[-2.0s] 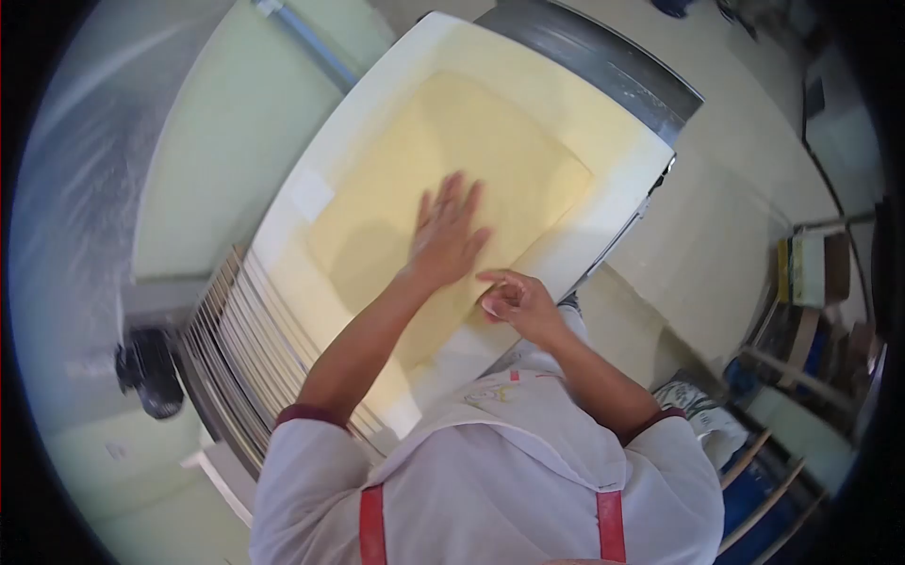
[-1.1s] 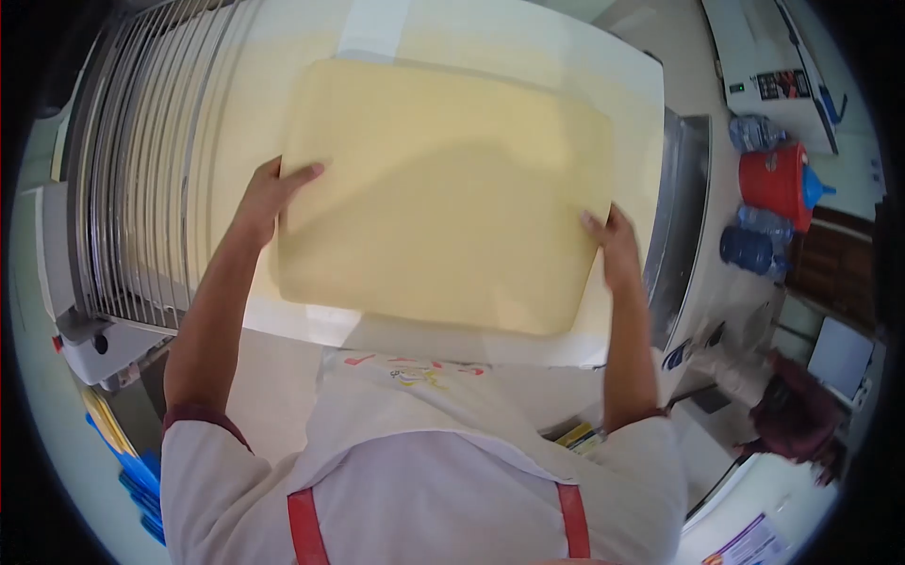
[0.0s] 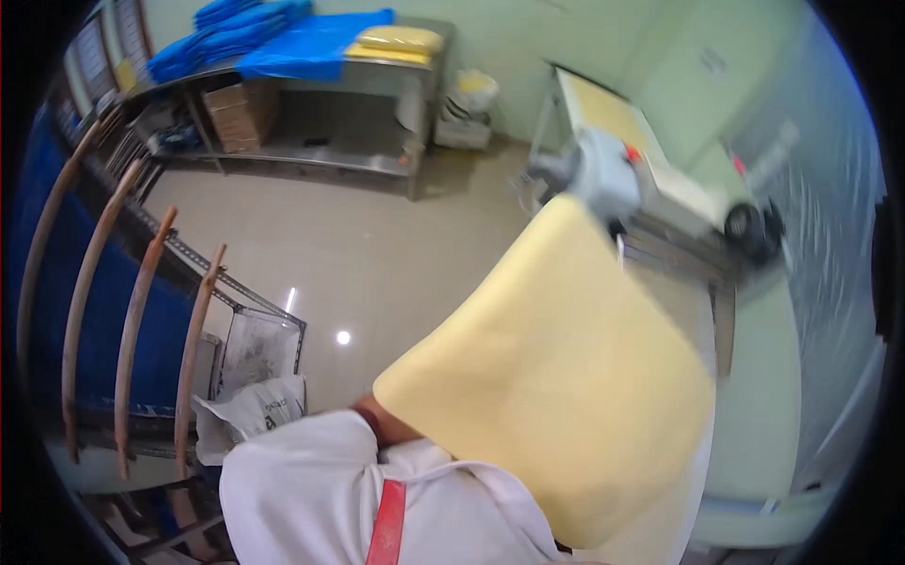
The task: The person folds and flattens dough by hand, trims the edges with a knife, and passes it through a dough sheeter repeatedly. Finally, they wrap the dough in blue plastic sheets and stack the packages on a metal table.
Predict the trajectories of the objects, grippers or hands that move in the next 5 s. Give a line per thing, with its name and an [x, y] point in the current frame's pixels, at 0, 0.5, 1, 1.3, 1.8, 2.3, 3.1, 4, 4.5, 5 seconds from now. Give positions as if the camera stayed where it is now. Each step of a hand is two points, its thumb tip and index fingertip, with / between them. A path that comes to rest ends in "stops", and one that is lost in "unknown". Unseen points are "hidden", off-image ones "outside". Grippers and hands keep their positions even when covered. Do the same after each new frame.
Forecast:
folded yellow dough slab: [563, 379] [350, 236] [292, 137] [285, 101] [296, 69] [305, 60] [305, 69] [309, 55] stops
left hand: [500, 290]/[538, 324] [254, 238]/[280, 244] [219, 127]/[235, 131] [235, 74]/[246, 80] [272, 41]/[280, 47] [290, 38]/[297, 44] [276, 36]/[283, 41] [352, 21]/[349, 26] [359, 26]/[358, 29] [323, 44]/[334, 36]
right hand: [534, 445]/[534, 444] [452, 313]/[458, 321] [366, 164]/[373, 173] [339, 116]/[345, 126] [337, 62]/[341, 71] [340, 40]/[342, 49] [343, 41]/[344, 51] [330, 35]/[344, 29] [322, 39]/[332, 33] [334, 71]/[338, 70]

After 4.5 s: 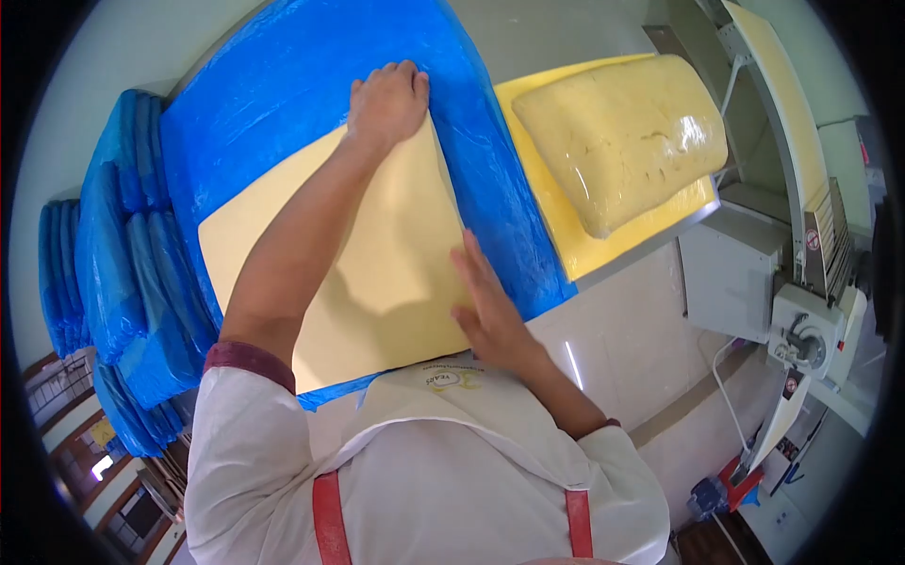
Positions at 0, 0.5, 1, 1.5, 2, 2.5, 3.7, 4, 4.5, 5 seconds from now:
blue plastic sheet: [318, 120] [318, 120] [400, 340] [397, 305] [392, 335] [382, 301] [262, 134] [184, 286] [325, 388] [337, 310]
left hand: [422, 76]/[408, 78] [485, 315]/[480, 253] [461, 441]/[467, 407] [299, 417]/[300, 406] [294, 453]/[298, 450] [222, 390]/[227, 396] [314, 342]/[279, 299] [316, 346]/[282, 307] [335, 450]/[295, 424] [315, 444]/[319, 441]
right hand: [460, 303]/[458, 247] [562, 324]/[565, 310] [573, 359]/[572, 357] [523, 385]/[520, 369] [532, 387]/[529, 377] [521, 280]/[502, 295] [184, 73]/[185, 63] [322, 556]/[313, 541] [482, 428]/[477, 417] [520, 330]/[506, 326]

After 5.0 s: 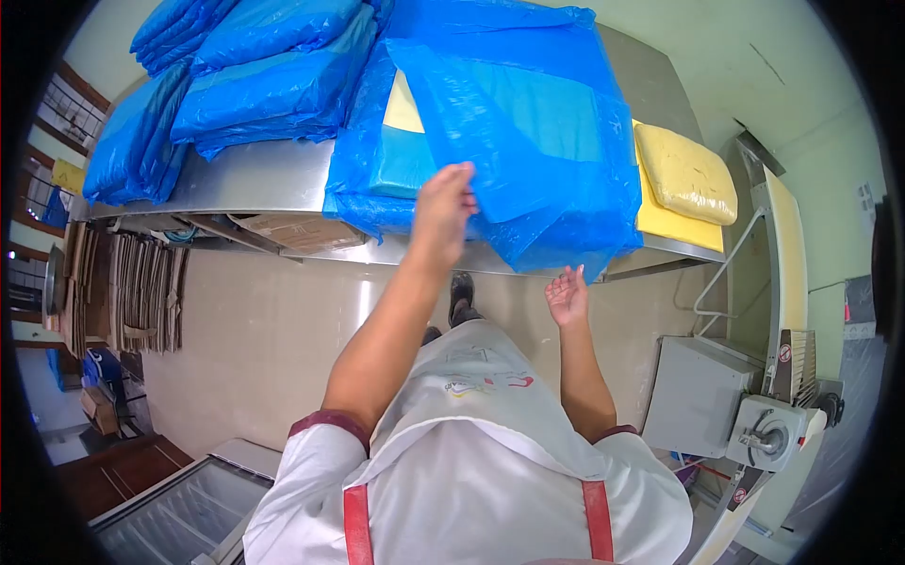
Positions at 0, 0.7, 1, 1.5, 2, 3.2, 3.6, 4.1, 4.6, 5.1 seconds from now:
folded yellow dough slab: [492, 134] [492, 134] [492, 134] [492, 134] [482, 137] [188, 260] [110, 184] [139, 126] [131, 132] [128, 144]
blue plastic sheet: [492, 153] [488, 163] [488, 163] [496, 161] [479, 165] [204, 262] [122, 187] [144, 136] [134, 142] [126, 157]
left hand: [461, 173]/[464, 175] [282, 259]/[284, 258] [421, 63]/[419, 52] [479, 70]/[477, 76] [399, 115]/[387, 122] [115, 322]/[118, 299] [57, 215]/[65, 202] [91, 133]/[101, 130] [81, 160]/[94, 158] [80, 217]/[82, 213]
right hand: [582, 269]/[567, 269] [637, 299]/[636, 298] [667, 96]/[673, 90] [522, 74]/[518, 74] [588, 120]/[587, 121] [226, 243]/[259, 184] [115, 143]/[143, 105] [145, 86]/[166, 80] [118, 112]/[144, 99] [164, 202]/[175, 190]

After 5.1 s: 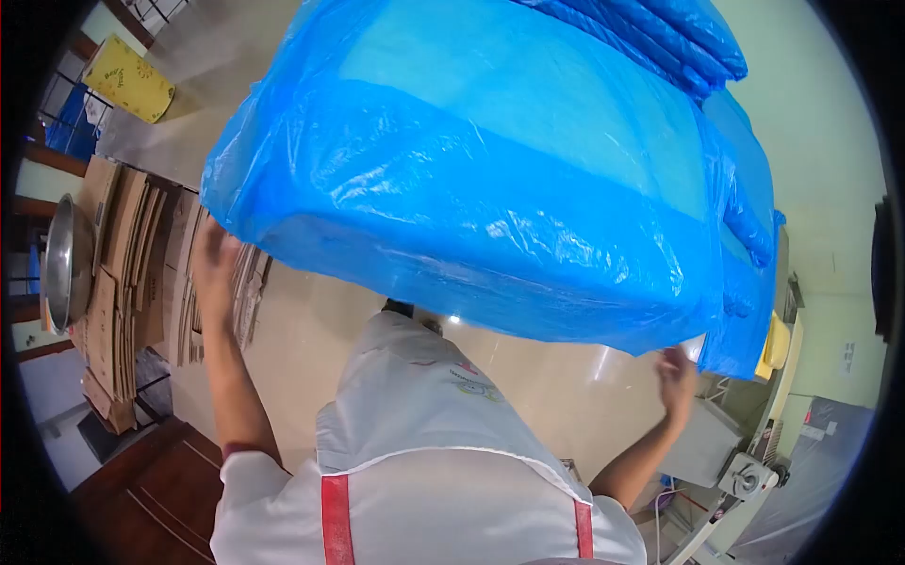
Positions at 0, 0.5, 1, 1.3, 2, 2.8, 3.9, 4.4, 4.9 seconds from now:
folded yellow dough slab: [502, 148] [517, 120] [522, 189] [523, 190] [579, 147] [605, 154] [552, 73] [453, 90] [462, 120]
blue plastic sheet: [481, 169] [483, 130] [492, 189] [501, 196] [568, 157] [603, 163] [543, 79] [445, 92] [460, 126]
left hand: [230, 240]/[226, 222] [449, 280]/[472, 245] [418, 336]/[424, 266] [393, 340]/[416, 276] [283, 127]/[302, 84] [709, 155]/[685, 142] outside [276, 42]/[341, 33] [350, 187]/[394, 163]
right hand: [663, 363]/[670, 350] [532, 17]/[550, 15] [560, 95]/[588, 50] [538, 429]/[516, 395] [732, 308]/[726, 268] [689, 284]/[708, 270] [750, 296]/[745, 282] outside outside

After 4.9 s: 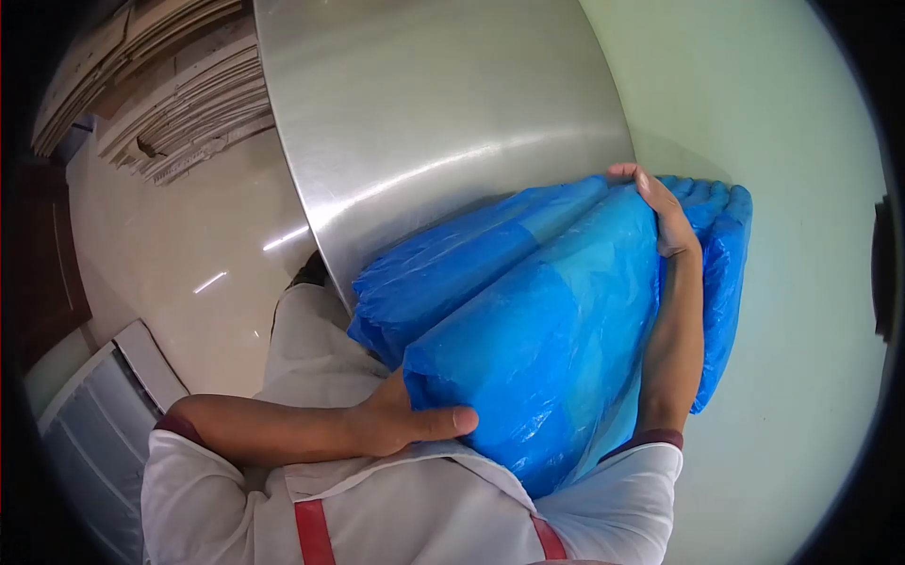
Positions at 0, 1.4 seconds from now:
folded yellow dough slab: [544, 346] [577, 550]
blue plastic sheet: [537, 346] [575, 550]
left hand: [472, 418]/[480, 346] [488, 486]/[528, 456]
right hand: [639, 175]/[615, 168] [477, 546]/[506, 541]

